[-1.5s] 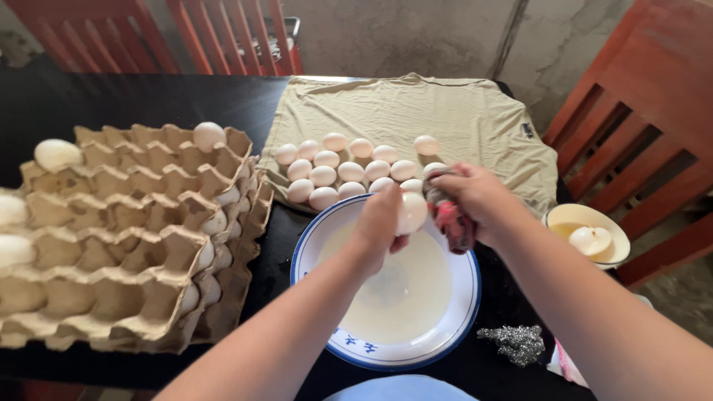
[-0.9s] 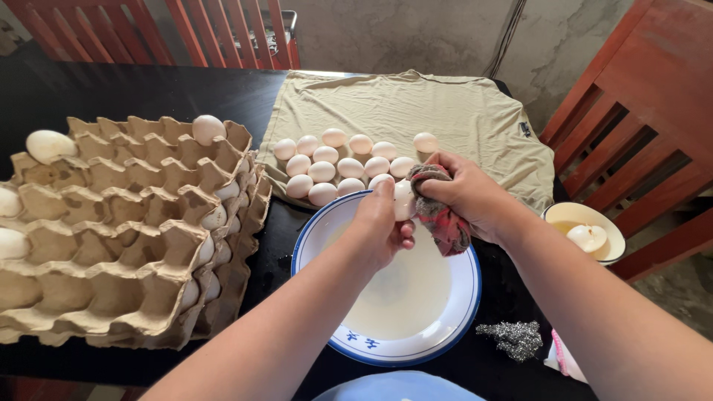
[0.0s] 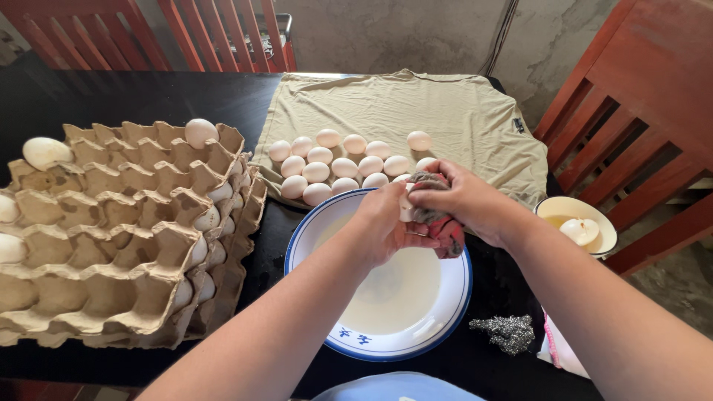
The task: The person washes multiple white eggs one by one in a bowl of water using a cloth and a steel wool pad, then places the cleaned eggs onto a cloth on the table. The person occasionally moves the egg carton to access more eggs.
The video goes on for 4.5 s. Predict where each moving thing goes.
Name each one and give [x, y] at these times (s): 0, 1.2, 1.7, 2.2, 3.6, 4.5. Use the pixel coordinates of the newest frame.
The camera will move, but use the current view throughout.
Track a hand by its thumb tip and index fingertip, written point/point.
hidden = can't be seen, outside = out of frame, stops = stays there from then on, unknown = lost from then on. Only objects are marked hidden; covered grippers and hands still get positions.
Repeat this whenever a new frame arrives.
red and grey rag: [439, 223] [429, 217] [405, 237] [410, 223] [498, 255] [522, 222]
white egg: [408, 203] [411, 201] [359, 167] [321, 143] [267, 169] [267, 169]
left hand: [407, 183]/[431, 195] [400, 181]/[420, 195] [392, 191]/[401, 203] [340, 144]/[336, 121] [319, 185]/[300, 161] [345, 217]/[338, 205]
right hand: [411, 195]/[414, 179] [419, 176]/[421, 183] [413, 189]/[413, 188] [418, 192]/[400, 196] [491, 223]/[486, 228] [519, 194]/[500, 183]

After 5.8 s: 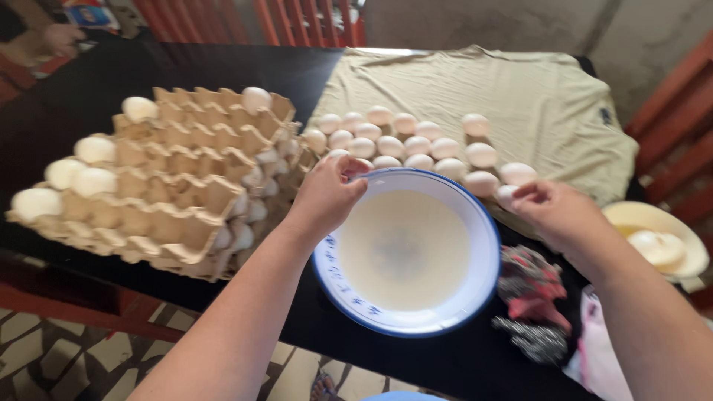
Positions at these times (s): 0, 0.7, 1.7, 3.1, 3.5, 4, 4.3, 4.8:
white egg: [95, 150] [113, 128] [294, 117] hidden hidden hidden hidden hidden
white egg: [95, 183] [107, 162] [379, 159] hidden [337, 216] stops
white egg: [65, 173] [65, 173] [65, 173] [65, 173] [65, 173] [64, 159] [67, 158] [73, 154]
left hand: [363, 181]/[364, 170] [134, 131]/[116, 119] [299, 115]/[314, 114] [158, 118]/[160, 107] [123, 145]/[140, 138] [126, 142]/[142, 136] [112, 129]/[129, 121] [79, 146]/[95, 143]
right hand: [512, 202]/[513, 199] [112, 169]/[103, 143] [370, 173]/[377, 143] [203, 141]/[195, 130] [71, 196]/[38, 158] [82, 190]/[54, 147] [80, 189]/[57, 152] [70, 155]/[78, 139]

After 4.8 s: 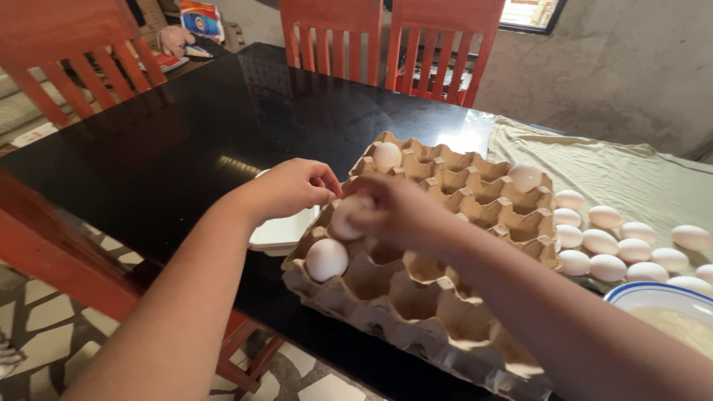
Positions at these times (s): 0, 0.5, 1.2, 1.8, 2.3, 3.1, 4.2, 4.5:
white egg: [351, 217] [613, 192] [644, 333] [700, 387] [700, 387] hidden hidden hidden
white egg: [326, 260] [326, 260] [550, 220] [654, 350] [677, 362] hidden hidden hidden
left hand: [331, 201]/[337, 196] [322, 306]/[331, 252] [556, 251]/[554, 200] [646, 365]/[646, 330] [680, 369]/[671, 335] outside outside outside
right hand: [351, 219]/[345, 197] [639, 172]/[608, 176] [628, 337]/[647, 321] outside outside outside outside/[712, 374] outside

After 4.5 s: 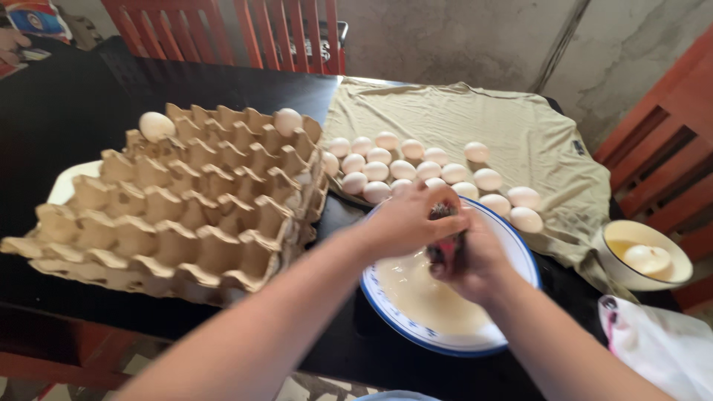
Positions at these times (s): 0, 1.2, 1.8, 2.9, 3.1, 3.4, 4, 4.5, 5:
red and grey rag: [444, 239] [384, 177] [360, 166] [554, 233] [560, 254] [581, 245] [562, 236] [495, 237] [484, 222]
white egg: hidden hidden hidden hidden hidden hidden [429, 278] [438, 263] [447, 247]
white egg: [156, 127] hidden [129, 124] [423, 236] [458, 232] [479, 230] [489, 239] hidden hidden
left hand: [462, 220]/[449, 197] [175, 128]/[170, 119] [194, 132]/[171, 117] [430, 259]/[426, 226] [451, 249]/[448, 222] [474, 254]/[466, 223] [443, 300]/[449, 292] [454, 206]/[473, 224] [452, 212]/[474, 230]
right hand: [455, 211]/[438, 222] [419, 170]/[412, 170] [395, 155]/[387, 158] [592, 205]/[554, 201] [582, 223]/[545, 216] [607, 210]/[556, 208] [587, 229]/[548, 224] [474, 204]/[469, 211] [467, 214]/[480, 215]

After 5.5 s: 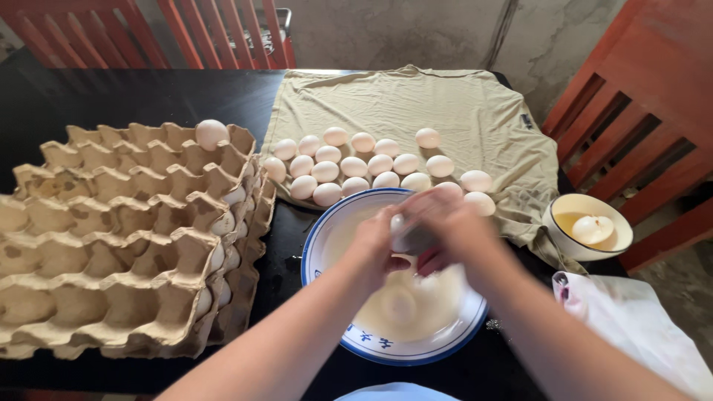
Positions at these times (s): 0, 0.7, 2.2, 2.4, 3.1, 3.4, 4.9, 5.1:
red and grey rag: [421, 236] [537, 241] [530, 265] stops
steel wool pad: [492, 324] [492, 324] [414, 209] [416, 211] [404, 212] [397, 218] [410, 211] [455, 200]
white egg: [399, 225] [424, 244] [392, 222] [393, 220] [390, 228] [384, 233] [395, 230] [399, 217]
left hand: [388, 207]/[407, 215] [421, 221]/[432, 231] [384, 201]/[397, 217] [378, 196]/[393, 212] [384, 200]/[398, 213] [379, 199]/[394, 217] [398, 200]/[412, 208] [385, 197]/[404, 206]
right hand: [426, 206]/[420, 212] [539, 203]/[541, 212] [406, 203]/[407, 203] [399, 202]/[403, 201] [398, 203]/[408, 201] [397, 204]/[401, 209] [412, 206]/[416, 196] [448, 192]/[446, 193]

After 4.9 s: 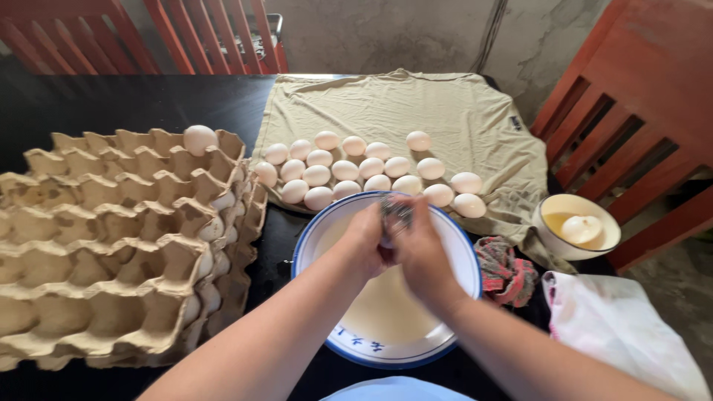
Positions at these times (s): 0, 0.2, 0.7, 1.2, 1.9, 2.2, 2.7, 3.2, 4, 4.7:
red and grey rag: [505, 271] [505, 271] [505, 271] [505, 271] [505, 271] [505, 271] [527, 224] [375, 218] [436, 212] [448, 229]
steel wool pad: [396, 215] [441, 203] [394, 213] [400, 209] [427, 199] hidden hidden hidden hidden hidden
white egg: [384, 234] [388, 220] [384, 227] [386, 224] [396, 220] [404, 228] [401, 228] [408, 220] [423, 205] [419, 214]
left hand: [387, 203]/[402, 211] [374, 200]/[393, 209] [385, 201]/[401, 214] [376, 195]/[395, 218] [390, 201]/[405, 214] [396, 208]/[408, 224] [393, 206]/[410, 226] [380, 201]/[399, 214] [428, 216]/[420, 185] [433, 222]/[414, 199]
right hand: [399, 210]/[404, 199] [436, 195]/[434, 196] [401, 201]/[400, 191] [397, 211]/[399, 203] [424, 199]/[427, 190] [480, 230]/[479, 233] [521, 228]/[504, 200] [399, 206]/[395, 196] [446, 191]/[433, 185] [436, 196]/[425, 198]

